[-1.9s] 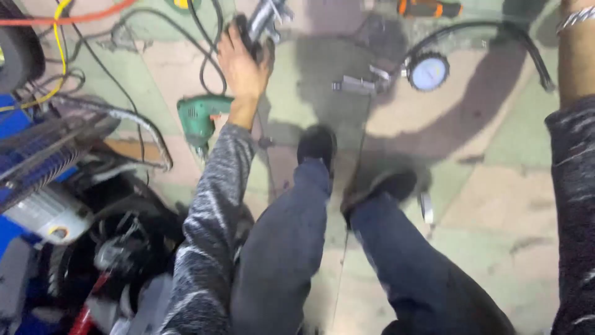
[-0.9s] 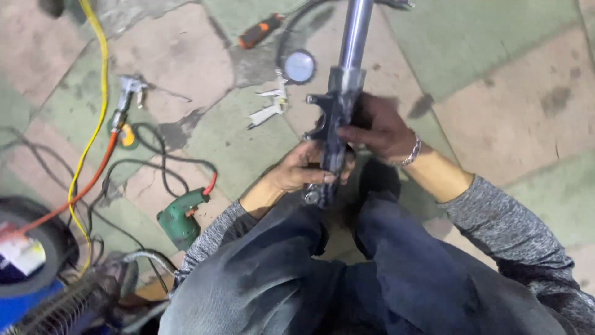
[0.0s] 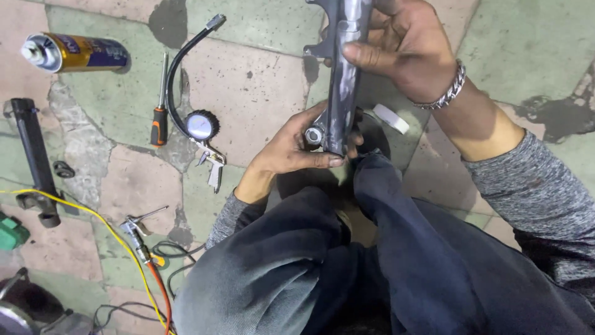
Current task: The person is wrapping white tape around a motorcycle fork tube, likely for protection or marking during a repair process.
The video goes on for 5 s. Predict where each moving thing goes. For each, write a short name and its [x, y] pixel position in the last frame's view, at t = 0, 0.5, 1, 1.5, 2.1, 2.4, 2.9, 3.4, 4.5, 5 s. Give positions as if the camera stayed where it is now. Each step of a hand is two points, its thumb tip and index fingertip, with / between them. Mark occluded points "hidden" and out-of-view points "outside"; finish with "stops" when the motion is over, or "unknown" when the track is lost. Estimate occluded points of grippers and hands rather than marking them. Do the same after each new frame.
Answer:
motorcycle fork leg with chrome tube: [348, 47] [344, 48] [325, 52] [267, 48] [305, 52] stops
roll of white tape: [390, 118] [390, 118] [390, 118] [390, 118] [380, 100] [366, 98] [355, 104] [364, 100] [353, 89] [354, 97]
left hand: [335, 167]/[348, 109] [320, 153]/[322, 114] [326, 127]/[326, 105] [318, 60]/[312, 58] [339, 98]/[334, 93] [329, 105]/[328, 97] [322, 130]/[314, 117] [299, 119]/[296, 105] [309, 117]/[300, 97] [304, 109]/[296, 100]
right hand: [347, 59]/[342, 10] [339, 64]/[333, 12] [322, 90]/[307, 41] [400, 149]/[408, 128] [366, 122]/[377, 115] [350, 117]/[351, 110] [348, 98]/[356, 61] [378, 115]/[365, 102] [343, 115]/[339, 107] [356, 116]/[337, 114]

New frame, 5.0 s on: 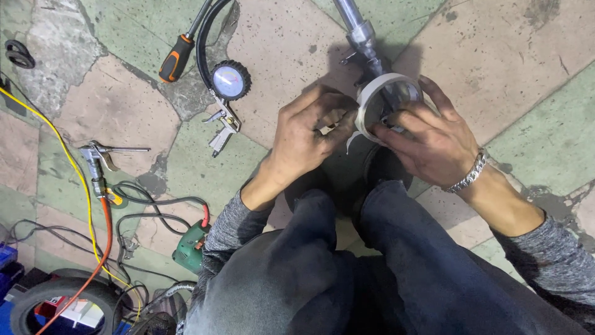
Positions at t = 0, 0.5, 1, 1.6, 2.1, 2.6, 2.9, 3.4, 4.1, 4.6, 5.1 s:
roll of white tape: [390, 107] [423, 101] [418, 101] [416, 104] [418, 109] [409, 109] [406, 113] [392, 109] [403, 99] [412, 96] [413, 99]
crumpled scrap of white tape: hidden hidden [351, 104] [354, 118] [355, 114] [349, 125] [347, 129] [338, 122] [294, 86] [267, 94] [242, 103]
left hand: [354, 118]/[351, 107] [368, 129]/[347, 79] [359, 128]/[348, 84] [371, 124]/[368, 108] [367, 126]/[362, 102] [373, 128]/[368, 111] [370, 132]/[365, 117] [359, 125]/[357, 112] [297, 90]/[297, 80] [268, 100]/[258, 109] [365, 57]/[326, 33]
right hand: [393, 136]/[375, 127] [398, 128]/[404, 126] [396, 120]/[398, 81] [382, 124]/[379, 102] [380, 118]/[380, 107] [379, 120]/[380, 110] [374, 121]/[375, 112] [367, 121]/[367, 109] [400, 93]/[402, 91] [418, 89]/[423, 85] [424, 102]/[432, 77]

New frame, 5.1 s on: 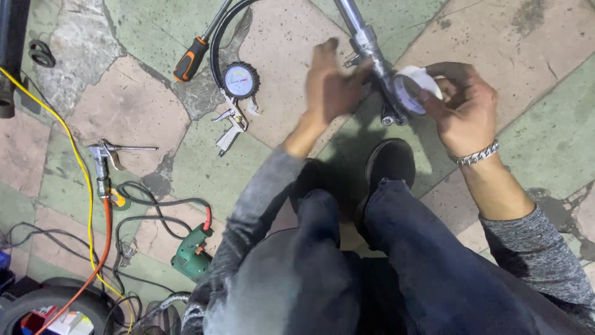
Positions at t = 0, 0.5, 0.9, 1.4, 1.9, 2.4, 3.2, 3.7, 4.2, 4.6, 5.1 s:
motorcycle fork leg with chrome tube: [363, 39] [368, 91] [378, 80] [384, 72] [381, 71] [379, 74] [378, 73] [378, 71] [376, 80] [372, 101] [363, 86]
roll of white tape: [416, 90] [410, 99] [404, 93] [401, 100] [395, 101] [395, 102] [394, 107] [394, 108] [394, 108] [392, 113] [400, 95]
left hand: [369, 59]/[333, 39] [370, 111]/[356, 73] [377, 95]/[375, 90] [366, 86]/[365, 83] [365, 87]/[362, 83] [362, 89]/[361, 86] [361, 89]/[360, 84] [363, 87]/[363, 84] [357, 89]/[354, 84] [369, 131]/[358, 97] [358, 129]/[345, 89]
right hand: [425, 99]/[432, 74] [404, 109]/[404, 83] [399, 110]/[394, 76] [387, 103]/[397, 104] [383, 104]/[396, 107] [380, 106]/[392, 108] [381, 110]/[396, 112] [381, 112]/[395, 112] [383, 112]/[395, 112] [384, 117]/[397, 115] [376, 101]/[388, 89]

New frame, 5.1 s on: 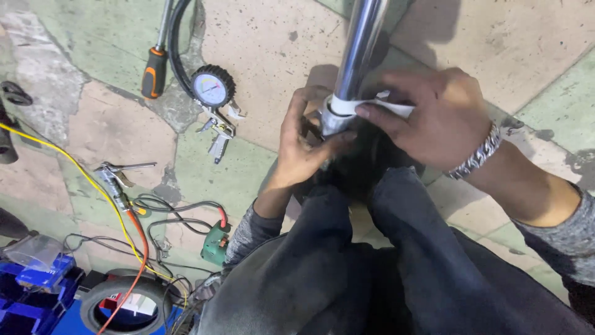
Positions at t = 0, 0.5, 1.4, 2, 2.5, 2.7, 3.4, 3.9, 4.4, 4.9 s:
motorcycle fork leg with chrome tube: [342, 104] [335, 145] [327, 137] [330, 138] [308, 148] [308, 148] [331, 123] [318, 102] [318, 114] [315, 113]
roll of white tape: [392, 107] [389, 151] [373, 163] [379, 173] [438, 51] [439, 73] [439, 73] [386, 82] [353, 115] [377, 101]
left hand: [349, 137]/[326, 93] [327, 184]/[338, 123] [328, 156]/[323, 124] [330, 158]/[328, 128] [300, 153]/[313, 126] [294, 149]/[318, 124] [330, 136]/[322, 124] [322, 94]/[308, 80] [339, 108]/[333, 91] [333, 110]/[325, 100]
right hand: [367, 105]/[380, 87] [354, 147]/[375, 127] [352, 152]/[346, 136] [352, 142]/[354, 140] [397, 78]/[401, 51] [356, 132]/[351, 106] [374, 124]/[363, 132] [362, 101]/[390, 81] [362, 129]/[362, 120] [362, 104]/[362, 78]

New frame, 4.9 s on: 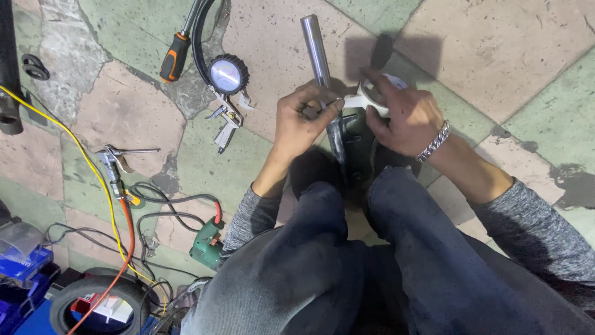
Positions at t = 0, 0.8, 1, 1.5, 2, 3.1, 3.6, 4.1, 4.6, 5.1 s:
motorcycle fork leg with chrome tube: [328, 100] [328, 100] [328, 100] [328, 100] [328, 100] [332, 110] [324, 113] [314, 119] [304, 125] [321, 119]
roll of white tape: [383, 95] [428, 47] [397, 56] stops
short strip of white tape: [352, 100] [328, 95] [333, 99] [330, 104] [331, 108] [339, 108] [332, 119] [323, 122] [314, 124] [326, 121]
left hand: [342, 105]/[336, 96] [312, 100]/[308, 95] [319, 102]/[314, 97] [320, 111]/[318, 106] [322, 114]/[321, 110] [337, 115]/[323, 93] [324, 125]/[321, 110] [316, 137]/[307, 112] [323, 130]/[300, 114] [304, 131]/[288, 101]
right hand: [367, 105]/[369, 82] [405, 69]/[422, 41] [352, 102]/[364, 74] [345, 106]/[348, 87] [346, 108]/[352, 99] [351, 118]/[352, 92] [333, 145]/[337, 119] [327, 150]/[339, 124] [339, 152]/[342, 116] [348, 147]/[351, 119]

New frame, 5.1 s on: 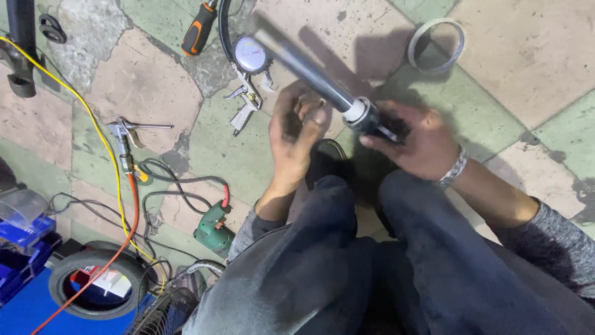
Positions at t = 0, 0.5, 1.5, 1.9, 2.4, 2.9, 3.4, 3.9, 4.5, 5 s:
motorcycle fork leg with chrome tube: [351, 108] [365, 124] [359, 122] [345, 86] [350, 44] [319, 88] [324, 91] stops
roll of white tape: [437, 46] [437, 46] [437, 46] [437, 46] [440, 52] [397, 111] [380, 118] [380, 104] [388, 105] [391, 105]
short strip of white tape: [354, 111] [364, 125] [358, 122] [343, 83] [354, 36] [343, 59] [329, 88] stops
left hand: [331, 119]/[315, 86] [351, 136]/[347, 124] [355, 128]/[354, 113] [361, 97]/[344, 74] [351, 62]/[355, 3] [347, 103]/[350, 70] [370, 112]/[368, 134] [371, 123]/[377, 137] [372, 128]/[377, 109] [376, 128]/[380, 122]
right hand: [372, 140]/[378, 111] [375, 159]/[381, 152] [368, 157]/[359, 139] [352, 123]/[366, 99] [436, 90]/[443, 68] [407, 112]/[407, 125] [382, 129]/[385, 136] [372, 140]/[378, 121] [381, 138]/[381, 113] [384, 137]/[388, 117]

